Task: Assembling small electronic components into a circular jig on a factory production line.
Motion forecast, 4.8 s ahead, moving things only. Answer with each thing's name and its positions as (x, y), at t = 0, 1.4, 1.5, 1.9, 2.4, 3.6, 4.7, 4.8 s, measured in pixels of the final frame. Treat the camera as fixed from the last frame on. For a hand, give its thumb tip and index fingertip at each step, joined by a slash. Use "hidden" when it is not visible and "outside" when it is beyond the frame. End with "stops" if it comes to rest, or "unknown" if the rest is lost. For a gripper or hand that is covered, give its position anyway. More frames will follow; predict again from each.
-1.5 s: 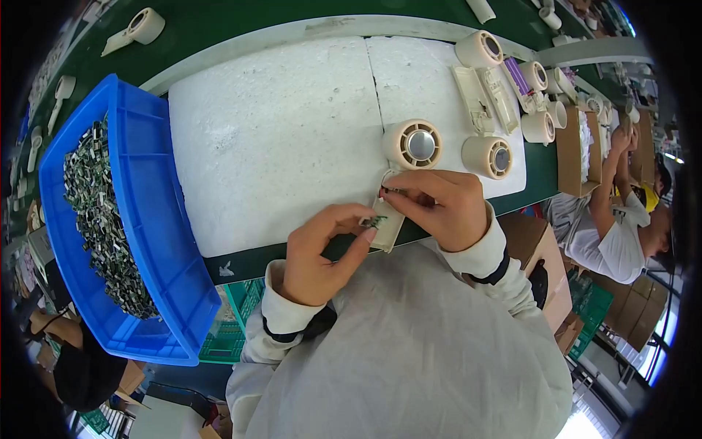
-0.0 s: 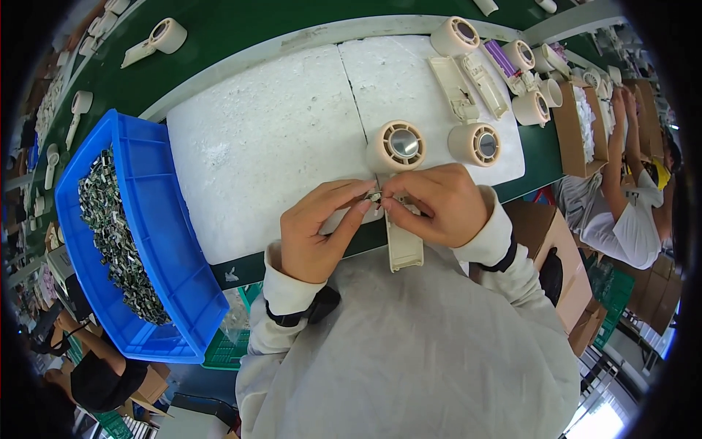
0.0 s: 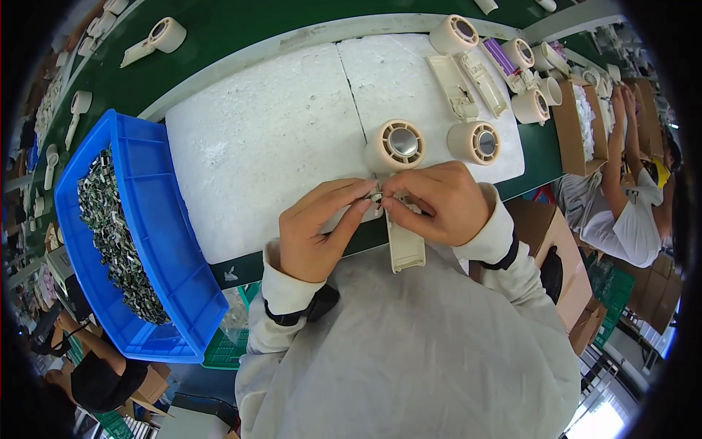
left hand: (357, 204)/(367, 179) (363, 208)/(364, 180) (364, 209)/(366, 182) (368, 211)/(371, 185) (361, 203)/(373, 176) (361, 216)/(372, 194) (355, 210)/(358, 184) (356, 211)/(358, 184)

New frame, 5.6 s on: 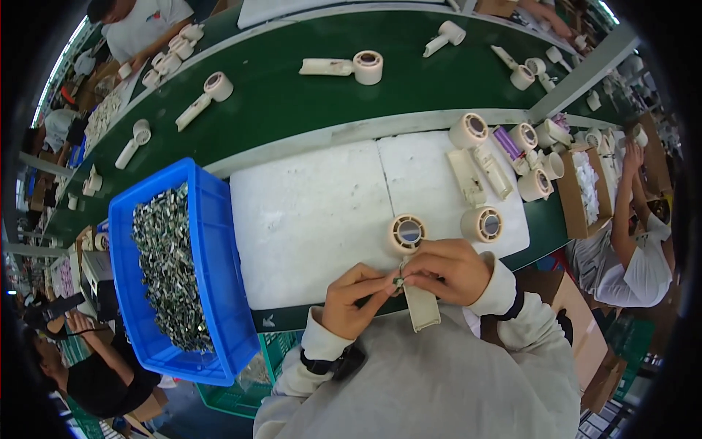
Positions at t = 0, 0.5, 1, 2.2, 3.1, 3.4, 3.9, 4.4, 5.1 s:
cream handheld fan housing: (415, 267) (450, 173) (457, 65) (555, 83) stops
cream handheld fan housing: (514, 70) (514, 70) (514, 70) (430, 82) (464, 220) stops
cream handheld fan housing: (349, 67) (349, 67) (349, 67) (349, 67) (349, 67) (349, 67) (404, 70) (403, 238) (432, 209)
small green circuit board: (398, 282) (401, 162) hidden hidden hidden hidden hidden hidden hidden
left hand: (389, 291)/(396, 274) (228, 368)/(204, 328) (183, 264)/(153, 231) (198, 280)/(167, 241) (184, 274)/(158, 234) (192, 273)/(162, 233) (204, 271)/(174, 237) (199, 258)/(172, 230) (199, 260)/(168, 237)
right hand: (410, 283)/(411, 274) (430, 165)/(420, 159) (463, 54)/(462, 51) (471, 115)/(458, 81) (495, 229)/(489, 198) (469, 106)/(464, 77) (426, 83)/(422, 55) (439, 219)/(410, 202) (448, 186)/(422, 189)

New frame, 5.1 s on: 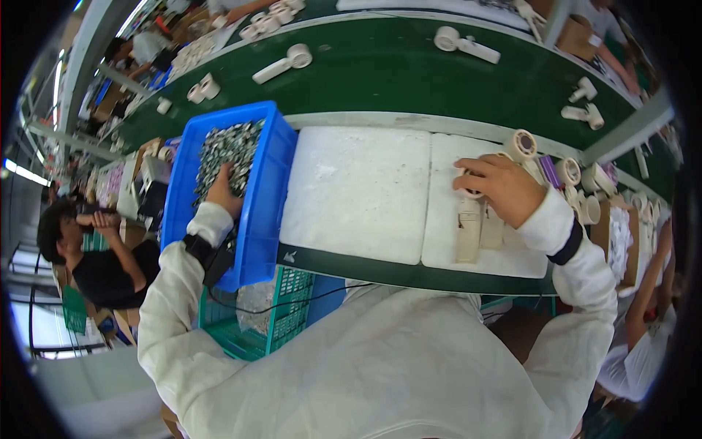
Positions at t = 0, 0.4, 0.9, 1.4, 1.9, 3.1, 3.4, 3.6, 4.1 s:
cream handheld fan housing: (469, 213) (467, 213) (466, 214) (467, 213) (468, 211) (468, 215) (466, 225) (455, 229) (457, 224)
handful of green circuit boards: hidden hidden hidden (236, 177) (213, 161) (329, 166) stops
small green circuit board: hidden hidden hidden hidden hidden (306, 224) (306, 224) (299, 224) (429, 262)
left hand: (252, 193)/(231, 166) (255, 192)/(236, 164) (250, 190)/(233, 164) (252, 188)/(234, 162) (224, 171)/(213, 155) (323, 192)/(318, 151) (313, 232)/(301, 212) (305, 227)/(296, 210) (425, 271)/(435, 258)

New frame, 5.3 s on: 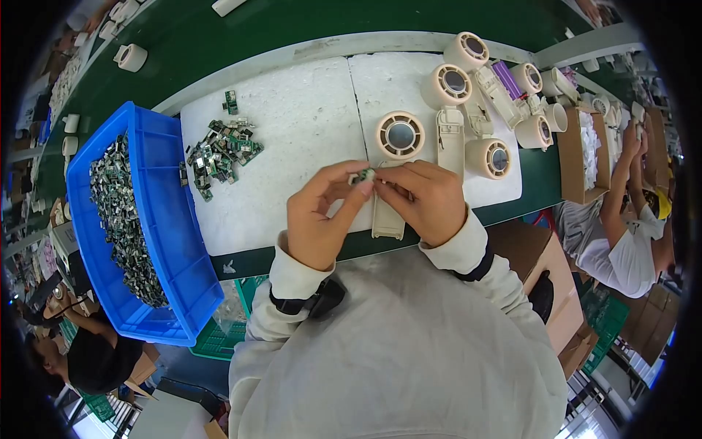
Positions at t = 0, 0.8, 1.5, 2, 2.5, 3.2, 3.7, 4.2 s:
cream handheld fan housing: (394, 171) (408, 186) (416, 192) (415, 196) (410, 195) (405, 193) stops
small green circuit board: (363, 176) (382, 192) (380, 199) (382, 208) (388, 212) (377, 203) (383, 204) (377, 205)
left hand: (366, 192)/(366, 167) (365, 200)/(375, 179) (368, 209)/(377, 189) (368, 216)/(379, 201) (364, 222)/(380, 205) (360, 214)/(368, 193) (367, 214)/(375, 195) (360, 216)/(368, 196)
right hand: (382, 187)/(382, 175) (397, 202)/(396, 189) (398, 209)/(396, 197) (397, 217)/(396, 204) (397, 224)/(398, 208) (396, 217)/(396, 205) (401, 209)/(402, 200) (395, 211)/(395, 204)

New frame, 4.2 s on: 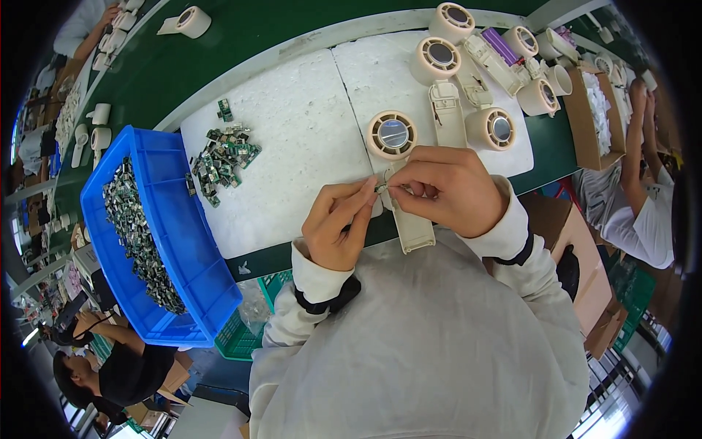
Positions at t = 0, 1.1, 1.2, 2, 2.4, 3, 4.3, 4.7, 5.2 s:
cream handheld fan housing: (401, 177) outside outside outside stops
cream handheld fan housing: (186, 23) (186, 23) (186, 23) (290, 75) (369, 170) (377, 169) (378, 175) (378, 176) (391, 183)
small green circuit board: hidden (219, 170) (219, 170) (232, 202) (289, 187) (350, 226) (337, 183) (349, 186) (366, 198)
left hand: (368, 202)/(372, 181) (244, 196)/(219, 184) (243, 196)/(219, 183) (244, 205)/(229, 195) (290, 204)/(289, 183) (362, 232)/(356, 215) (345, 192)/(340, 167) (347, 196)/(346, 170) (362, 207)/(369, 189)
right hand: (400, 193)/(399, 186) outside outside (350, 47)/(293, 33) (420, 191)/(385, 161) (386, 196)/(363, 180) (373, 189)/(369, 177) (374, 189)/(371, 180) (386, 203)/(384, 192)

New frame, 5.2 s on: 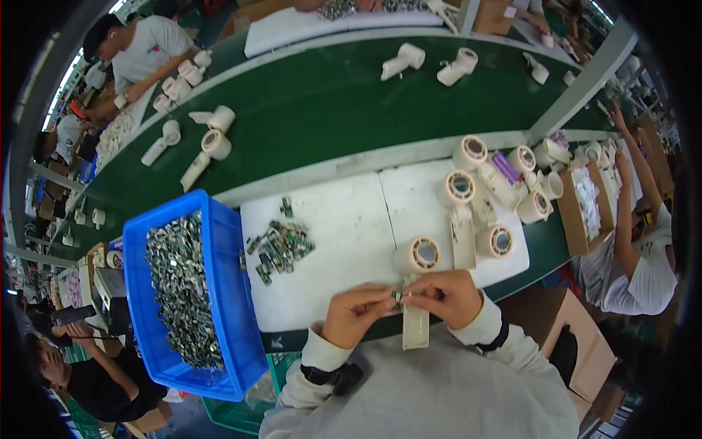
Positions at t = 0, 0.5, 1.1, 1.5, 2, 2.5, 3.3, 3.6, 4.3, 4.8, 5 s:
cream handheld fan housing: (460, 212) (460, 212) (460, 212) (460, 212) (460, 212) (460, 212) (460, 211) (415, 274) (410, 272) stops
cream handheld fan housing: (418, 286) (414, 273) (419, 274) (416, 272) (411, 273) (413, 266) (400, 90) (400, 90) hidden hidden hidden
small green circuit board: (397, 297) (390, 281) (394, 285) (397, 281) (399, 277) (390, 268) (390, 97) (390, 97) hidden hidden hidden
small green circuit board: (263, 274) (263, 274) (263, 274) (263, 274) (263, 274) (263, 274) (264, 275) (273, 284) (341, 288) (380, 283) (382, 284)
left hand: (389, 305)/(395, 291) (383, 290)/(386, 275) (387, 290)/(389, 272) (389, 296)/(391, 276) (387, 292)/(391, 272) (385, 282)/(385, 264) (270, 282)/(259, 271) (277, 288)/(269, 281) (339, 298)/(337, 283) (379, 292)/(382, 275) (384, 294)/(382, 275)
right hand: (409, 302)/(408, 293) (406, 292)/(402, 279) (412, 289)/(410, 279) (405, 292)/(406, 283) (406, 319)/(403, 275) (405, 326)/(397, 268) (454, 202)/(457, 167) (422, 266)/(424, 227) (409, 295)/(398, 285) (401, 292)/(397, 282) (400, 293)/(397, 282)

